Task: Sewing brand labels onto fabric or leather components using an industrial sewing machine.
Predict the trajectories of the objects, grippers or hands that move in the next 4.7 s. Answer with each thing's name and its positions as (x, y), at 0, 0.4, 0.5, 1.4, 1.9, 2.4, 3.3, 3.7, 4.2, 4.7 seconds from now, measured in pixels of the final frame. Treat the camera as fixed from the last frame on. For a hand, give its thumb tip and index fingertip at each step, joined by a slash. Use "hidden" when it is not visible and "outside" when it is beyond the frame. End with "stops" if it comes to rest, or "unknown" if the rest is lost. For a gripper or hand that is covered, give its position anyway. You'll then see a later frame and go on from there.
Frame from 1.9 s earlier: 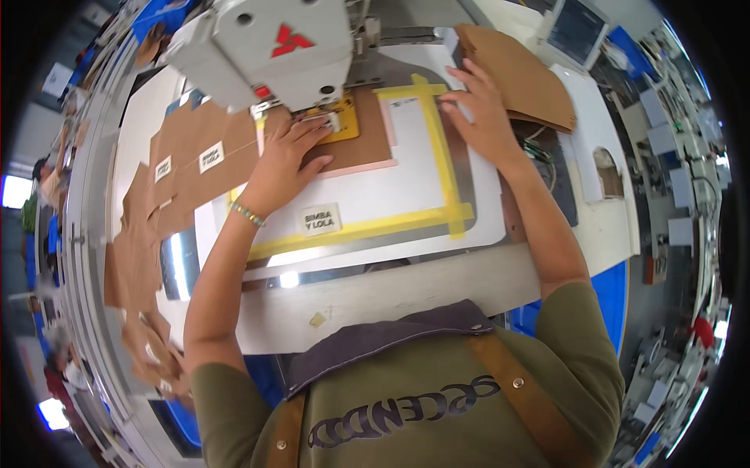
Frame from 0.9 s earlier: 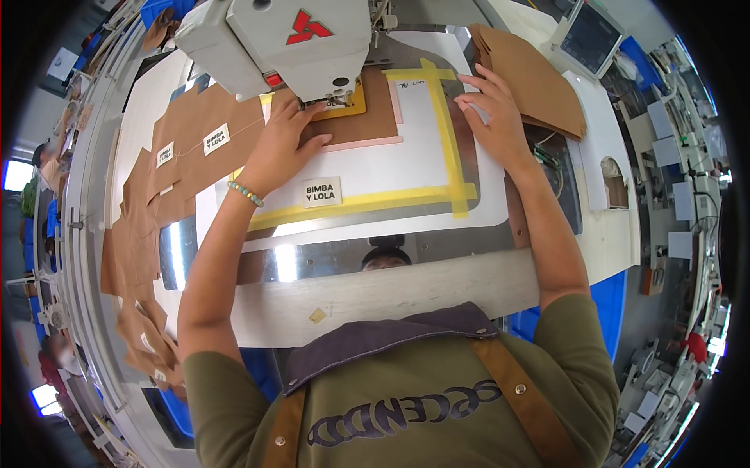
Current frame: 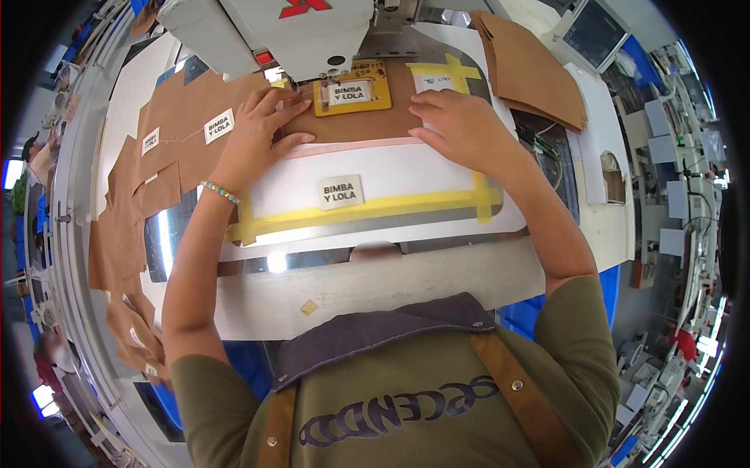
brown fabric panel: (352, 117) (355, 124) (332, 126) (251, 111) (246, 108) (234, 114) stops
brown fabric panel: hidden hidden hidden (531, 68) (532, 70) (478, 91) (358, 118) stops
left hand: (301, 135)/(304, 101) (300, 148)/(301, 138) (272, 158)/(275, 149) (242, 132)/(237, 99) (235, 127)/(234, 102) (388, 156)/(405, 127) (303, 167)/(307, 138) (305, 173)/(307, 138) (302, 177)/(302, 138) (301, 182)/(306, 138)
right hand: (417, 133)/(415, 110) (422, 131)/(426, 122) (429, 130)/(432, 122) (511, 100)/(512, 79) (519, 82)/(518, 74) (446, 130)/(435, 118) (423, 158)/(418, 118) (420, 167)/(411, 120) (436, 159)/(428, 111) (430, 172)/(419, 130)

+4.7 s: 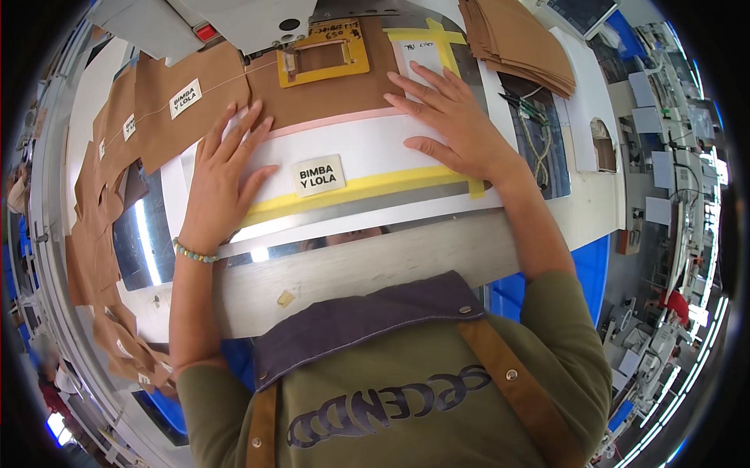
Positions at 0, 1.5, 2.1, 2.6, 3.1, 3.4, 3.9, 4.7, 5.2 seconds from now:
brown fabric panel: (326, 89) (326, 89) (326, 89) (326, 89) (326, 89) (319, 92) (316, 94) (311, 74) (325, 69)
white brand label: (319, 174) (328, 96) (321, 63) (321, 63) (321, 64) (314, 65) (314, 67) (313, 47) (319, 47)
left hand: (265, 164)/(266, 116) (297, 164)/(297, 114) (299, 108)/(304, 72) (300, 107)/(305, 72) (295, 106)/(302, 72) (282, 105)/(285, 76) (275, 109)/(278, 74) (263, 109)/(264, 76) (271, 107)/(273, 71)
right hand: (406, 142)/(391, 97) (338, 92)/(331, 86) (326, 49)/(322, 47) (334, 47)/(322, 45) (368, 70)/(346, 63) (345, 78)/(316, 73) (344, 79)/(315, 75) (333, 63)/(309, 55) (394, 34)/(382, 23)

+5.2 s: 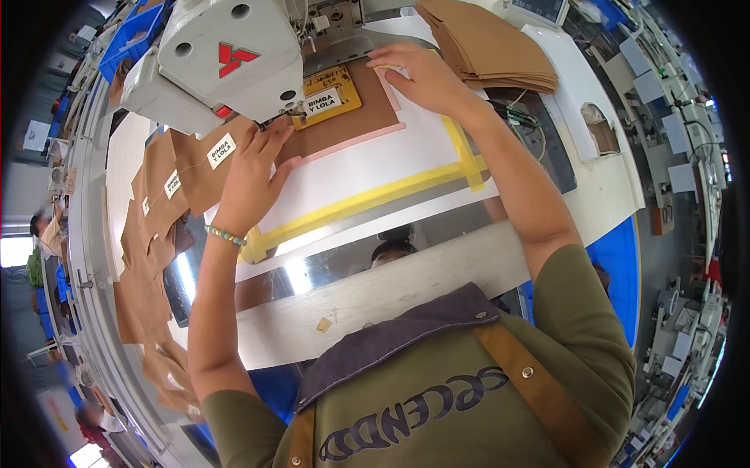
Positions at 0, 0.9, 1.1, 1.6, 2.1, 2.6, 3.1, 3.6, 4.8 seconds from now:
brown fabric panel: (219, 152) (219, 152) (219, 152) (219, 152) (219, 152) (219, 152) (225, 175) (168, 195) (166, 217)
brown fabric panel: (330, 122) (315, 148) (315, 149) (314, 136) (299, 139) (309, 137) (325, 149) (224, 163) (224, 163)
white brand label: (322, 102) (296, 127) (295, 129) (293, 117) (291, 117) (291, 117) (318, 141) (219, 168) (219, 168)
left hand: (293, 160)/(288, 129) (304, 152)/(305, 128) (305, 153)/(305, 130) (301, 146)/(301, 120) (264, 166)/(253, 131) (266, 167)/(264, 136) (270, 191)/(274, 175) (179, 225)/(172, 210) (342, 227)/(357, 208)
right hand: (383, 76)/(371, 69) (390, 70)/(381, 65) (392, 70)/(381, 65) (390, 71)/(383, 66) (360, 133)/(347, 109) (362, 140)/(353, 109) (400, 141)/(389, 129) (505, 127)/(503, 114) (637, 208)/(641, 195)

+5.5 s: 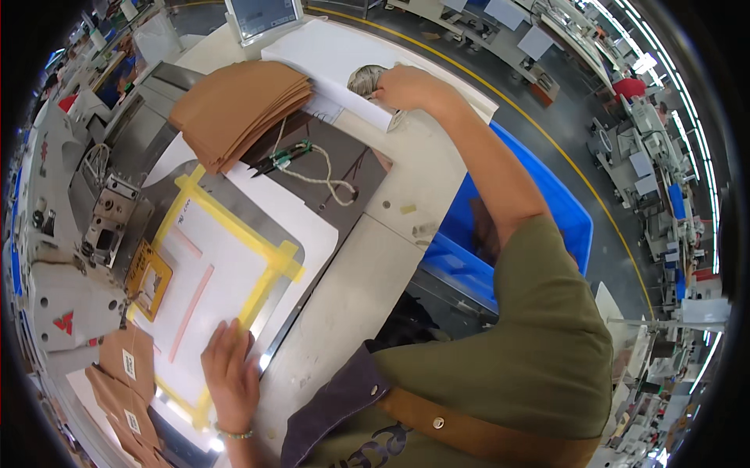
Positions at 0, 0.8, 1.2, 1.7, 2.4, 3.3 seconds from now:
stack of white brand labels: hidden (369, 101) (367, 102) (386, 88) (237, 288) (212, 354)
left hand: (248, 360)/(243, 335) (245, 364)/(235, 336) (245, 361)/(235, 334) (245, 361)/(234, 334) (241, 309)/(226, 282) (192, 349)/(178, 331)
right hand: (375, 95)/(388, 98) (378, 113)/(367, 97) (383, 115)/(371, 108) (384, 94)/(380, 79) (219, 294)/(225, 286) (411, 48)/(408, 35)

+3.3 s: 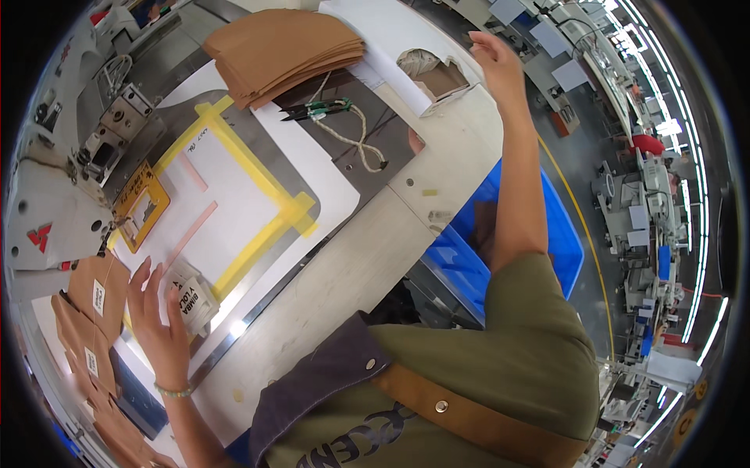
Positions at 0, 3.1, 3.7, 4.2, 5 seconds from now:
stack of white brand labels: (191, 300) (198, 286) (200, 272) (199, 266) (212, 282)
left hand: (170, 291)/(159, 269) (211, 314)/(170, 275) (211, 309)/(162, 263) (209, 308)/(164, 265) (194, 296)/(179, 286)

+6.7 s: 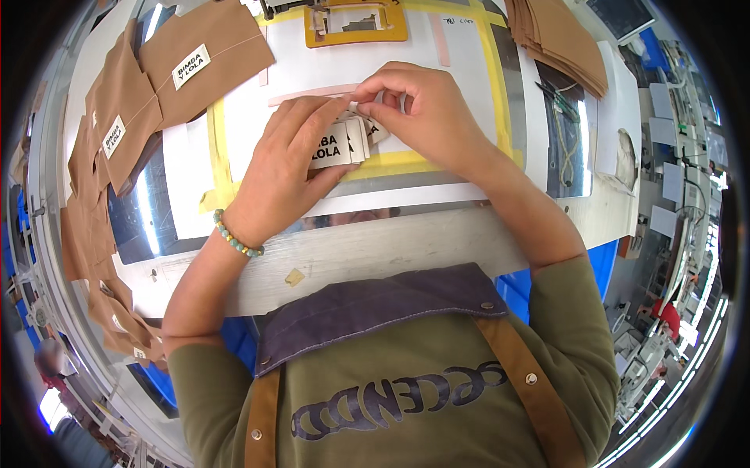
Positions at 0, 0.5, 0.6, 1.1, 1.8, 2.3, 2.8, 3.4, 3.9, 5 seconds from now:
stack of white brand labels: (340, 140) (332, 141) (330, 140) (316, 132) (286, 102) (358, 134) (365, 140) (364, 133) (361, 130) (372, 139)
left hand: (346, 165)/(352, 100) (344, 161)/(345, 103) (344, 161)/(342, 108) (345, 161)/(327, 107) (304, 108)/(301, 86) (374, 163)/(356, 100) (360, 173)/(367, 85) (353, 160)/(351, 94) (337, 165)/(330, 104) (354, 165)/(365, 114)
right hand: (363, 110)/(355, 96) (378, 119)/(356, 110) (374, 118)/(355, 110) (376, 100)/(358, 93) (376, 87)/(363, 78) (388, 129)/(376, 117) (411, 157)/(405, 114) (391, 157)/(371, 99) (404, 154)/(387, 93) (492, 75)/(497, 45)

